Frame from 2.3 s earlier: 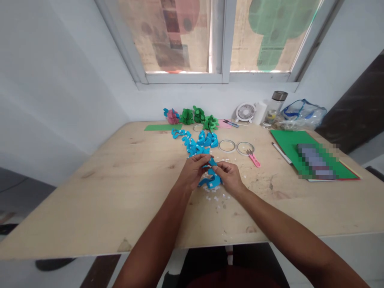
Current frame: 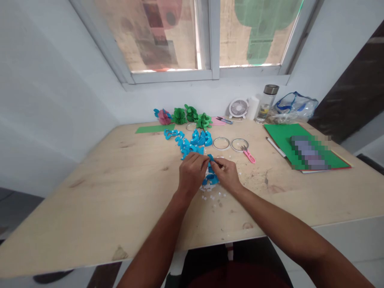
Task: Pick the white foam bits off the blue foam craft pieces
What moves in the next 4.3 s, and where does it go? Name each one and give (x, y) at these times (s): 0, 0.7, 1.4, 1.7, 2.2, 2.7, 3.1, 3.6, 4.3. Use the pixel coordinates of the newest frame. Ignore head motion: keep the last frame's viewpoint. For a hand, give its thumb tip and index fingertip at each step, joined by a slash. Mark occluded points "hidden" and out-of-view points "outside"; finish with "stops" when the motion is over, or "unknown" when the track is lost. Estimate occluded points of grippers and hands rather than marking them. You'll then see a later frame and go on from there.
left hand: (208, 160)/(211, 162) (205, 161)/(207, 161) (214, 167)/(213, 170) (217, 169)/(214, 164) (210, 163)/(208, 157) (207, 160)/(205, 155) (207, 159)/(209, 158) (209, 160)/(212, 162) (209, 161)/(212, 161)
right hand: (212, 164)/(208, 167) (213, 159)/(210, 164) (215, 157)/(212, 160) (215, 157)/(211, 159) (215, 158)/(211, 162) (209, 164)/(209, 163) (211, 162)/(212, 163) (212, 164)/(211, 165) (212, 164)/(212, 166)

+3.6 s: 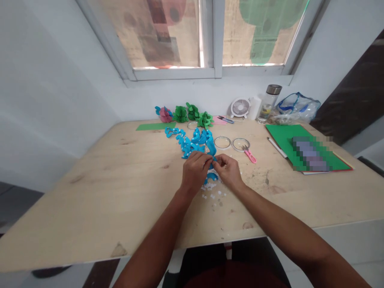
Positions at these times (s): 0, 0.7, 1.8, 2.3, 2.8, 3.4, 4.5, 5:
left hand: (211, 159)/(213, 161) (211, 160)/(213, 160) (210, 172)/(208, 176) (212, 162)/(211, 163) (209, 159)/(209, 160) (212, 162)/(213, 154) (209, 159)/(211, 159) (208, 160)/(210, 160)
right hand: (213, 163)/(212, 164) (213, 163)/(213, 165) (216, 158)/(216, 159) (214, 158)/(214, 158) (212, 159)/(215, 166) (214, 158)/(216, 164) (214, 159)/(221, 168) (214, 159)/(218, 167)

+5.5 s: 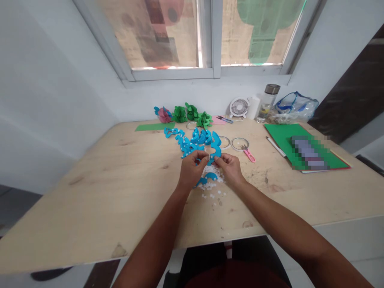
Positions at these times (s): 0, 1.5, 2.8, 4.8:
blue scalloped foam strip: (206, 178) (213, 177) (194, 158) (195, 153)
left hand: (207, 158)/(209, 157) (210, 177)/(211, 179) (197, 155)/(198, 156) (192, 150)/(191, 150)

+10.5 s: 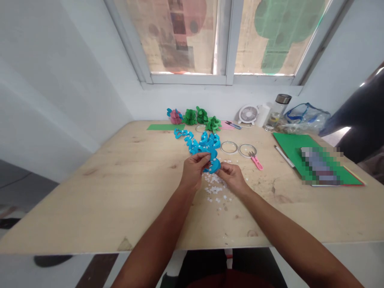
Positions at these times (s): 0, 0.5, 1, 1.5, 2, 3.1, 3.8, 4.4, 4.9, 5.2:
left hand: (211, 157)/(210, 155) (210, 156)/(209, 154) (210, 157)/(210, 154) (210, 155)/(210, 152) (214, 160)/(212, 153) (215, 158)/(209, 157) (216, 160)/(212, 158) (217, 161)/(219, 161) (217, 162)/(219, 165) (217, 163)/(218, 167)
right hand: (215, 170)/(216, 177) (217, 168)/(216, 175) (221, 164)/(217, 175) (218, 166)/(219, 174) (218, 166)/(218, 172) (216, 168)/(217, 176) (217, 166)/(215, 172) stops

